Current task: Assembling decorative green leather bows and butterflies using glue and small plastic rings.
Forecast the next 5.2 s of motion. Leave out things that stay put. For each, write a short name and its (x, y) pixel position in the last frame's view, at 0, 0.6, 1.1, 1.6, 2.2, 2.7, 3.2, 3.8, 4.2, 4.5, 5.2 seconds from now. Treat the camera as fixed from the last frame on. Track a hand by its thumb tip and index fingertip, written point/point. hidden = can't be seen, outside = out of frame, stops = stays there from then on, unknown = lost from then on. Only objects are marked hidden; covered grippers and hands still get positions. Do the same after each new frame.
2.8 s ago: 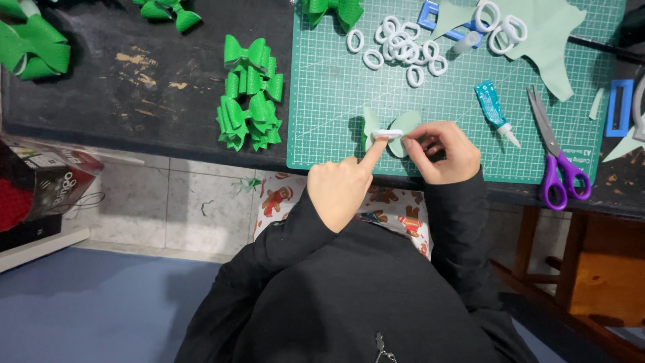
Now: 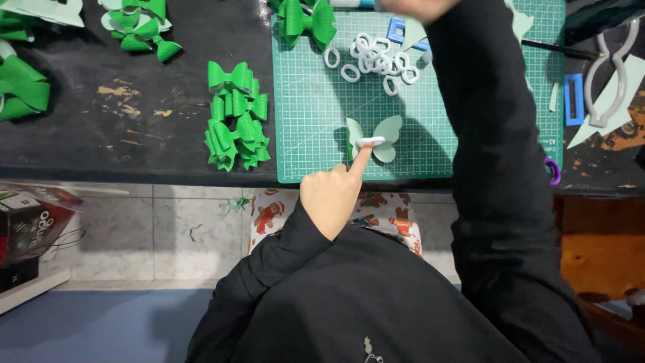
narrow green leather strip: hidden (436, 111) (416, 136) (417, 127) (416, 130) (424, 138) (421, 140) (422, 139) (423, 137) (420, 139) (424, 148)

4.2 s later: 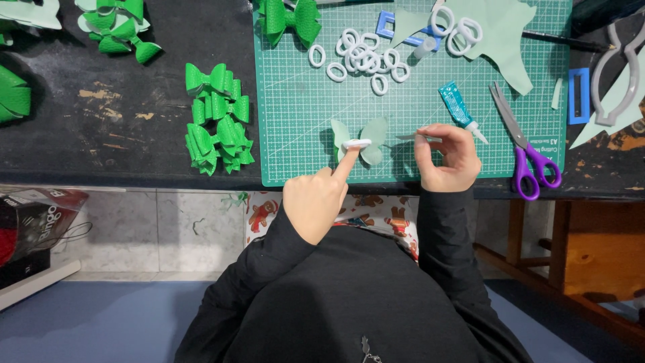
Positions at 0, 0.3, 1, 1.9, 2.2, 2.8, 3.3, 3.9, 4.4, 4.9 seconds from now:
left hand: (338, 178)/(354, 140) (338, 179)/(354, 141) (339, 179)/(355, 140) (331, 175)/(353, 140) (326, 174)/(348, 140) (328, 175)/(350, 140) (328, 175)/(349, 141) (326, 175)/(350, 141) (333, 177)/(357, 146) (327, 177)/(350, 146)
right hand: (419, 138)/(433, 129) (415, 142)/(435, 128) (426, 143)/(426, 138) (375, 161)/(370, 153) (374, 164)/(367, 154) (375, 166)/(367, 156) (369, 163)/(367, 154) (368, 163)/(365, 155) (378, 169)/(374, 161) (371, 168)/(371, 160)

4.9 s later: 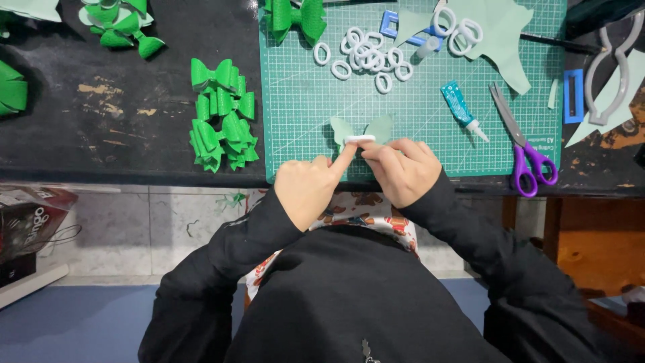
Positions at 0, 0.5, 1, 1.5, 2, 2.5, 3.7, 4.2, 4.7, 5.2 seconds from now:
narrow green leather strip: hidden hidden hidden hidden (393, 164) (378, 183) (380, 189) stops
teal glue tube: (461, 108) (461, 108) (461, 108) (461, 108) (461, 108) (461, 108) (465, 157) (446, 163) (445, 165) (447, 169)
left hand: (329, 171)/(351, 139) (337, 170)/(361, 138) (329, 169)/(356, 138) (332, 163)/(354, 134) (342, 165)/(363, 140) (377, 195)/(374, 180) (379, 177)/(382, 174) (377, 179)/(380, 175) (379, 183)/(382, 178) (380, 185)/(383, 180)
right hand: (373, 160)/(372, 153) (380, 161)/(378, 154) (376, 159)/(374, 150) (379, 155)/(379, 148) (402, 159)/(396, 152) (383, 182)/(387, 174) (450, 160)/(456, 157) (427, 170)/(433, 164) stops

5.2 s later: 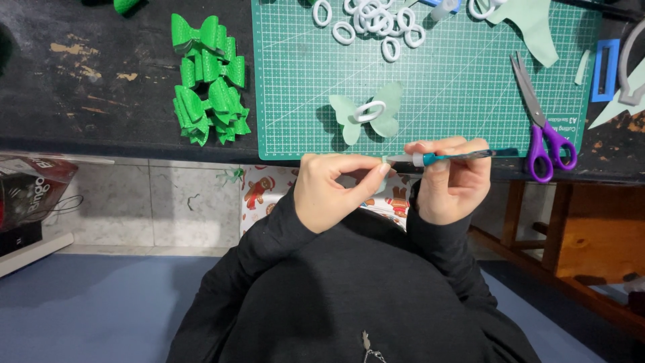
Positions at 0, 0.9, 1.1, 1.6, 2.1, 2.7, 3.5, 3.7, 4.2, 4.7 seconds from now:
green butterfly bow with white ring: (367, 114) (367, 114) (367, 114) (367, 114) (367, 114) (370, 117) (359, 133) (354, 134) (353, 142) (356, 129)
narrow green leather strip: (383, 173) (385, 174) (384, 172) (389, 174) (391, 164) (413, 98) (404, 92) (400, 93) (398, 102) (428, 111)
teal glue tube: (459, 156) (461, 159) (468, 101) (428, 95) stops
left hand: (382, 170)/(386, 164) (382, 170)/(386, 160) (380, 164)/(389, 155) (385, 173)/(399, 161) (372, 165)/(391, 148) (351, 133)/(351, 102) (361, 140)/(364, 125) (359, 143)/(364, 122) (360, 152)/(370, 139) (363, 139)/(371, 123)
right hand: (435, 157)/(444, 152) (443, 150)/(449, 150) (458, 116)/(466, 115) (409, 165)/(405, 158) (404, 173)/(408, 166) (397, 122)/(415, 96) (395, 116)/(409, 88) (391, 116)/(402, 89) (390, 120)/(401, 98) (428, 113)/(446, 107)

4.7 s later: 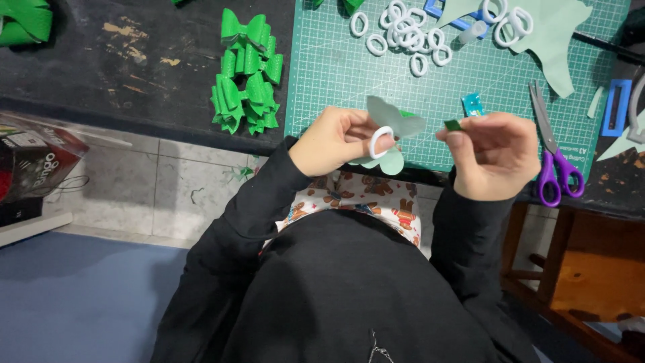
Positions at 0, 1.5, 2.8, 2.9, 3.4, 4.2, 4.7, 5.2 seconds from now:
green butterfly bow with white ring: (388, 134) (407, 139) (409, 143) (409, 142) (407, 144) (412, 159) (433, 180) (444, 216)
narrow green leather strip: (453, 126) (432, 155) (432, 153) (432, 152) (424, 150) hidden hidden hidden
left hand: (387, 146)/(394, 133) (392, 152)/(401, 137) (395, 149)/(399, 130) (395, 148)/(398, 131) (393, 148)/(393, 141) (396, 161)/(405, 142) (400, 170)/(415, 159) (396, 215)/(417, 219)
right hand: (452, 128)/(470, 124) (412, 147)/(435, 144) (413, 147)/(437, 142) (414, 147)/(436, 141) (414, 150)/(434, 141) (412, 156)/(430, 133) (423, 178)/(427, 164) (428, 214)/(430, 211)

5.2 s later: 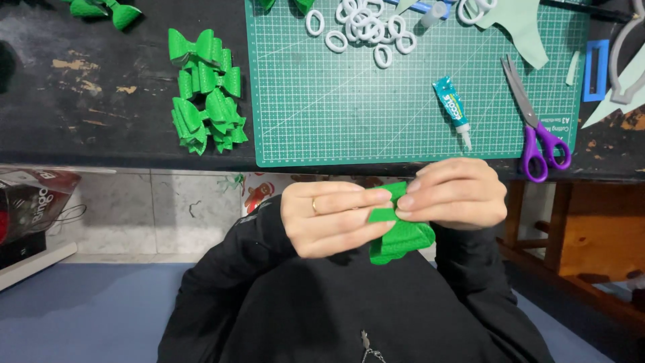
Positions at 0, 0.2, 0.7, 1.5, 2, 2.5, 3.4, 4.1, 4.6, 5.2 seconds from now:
green butterfly bow with white ring: (397, 222) (398, 222) (386, 229) (400, 178) (392, 130) (392, 120) (397, 115) (390, 108) (393, 100) (383, 122)
left hand: (368, 214)/(387, 217) (363, 217)/(385, 225) (380, 222)/(367, 237) (377, 171)/(380, 154) (376, 139)/(378, 123) (370, 136)/(373, 120) (369, 131)/(374, 116) (374, 128)/(378, 114) (375, 138)/(383, 111) (375, 129)/(379, 116)
right hand: (403, 209)/(404, 205) (408, 216)/(405, 213) (411, 226)/(401, 224) (403, 173)/(411, 156) (397, 134)/(430, 109) (393, 127)/(430, 107) (383, 118)/(438, 106) (390, 116)/(442, 105) (388, 123)/(437, 105) (397, 124)/(433, 107)

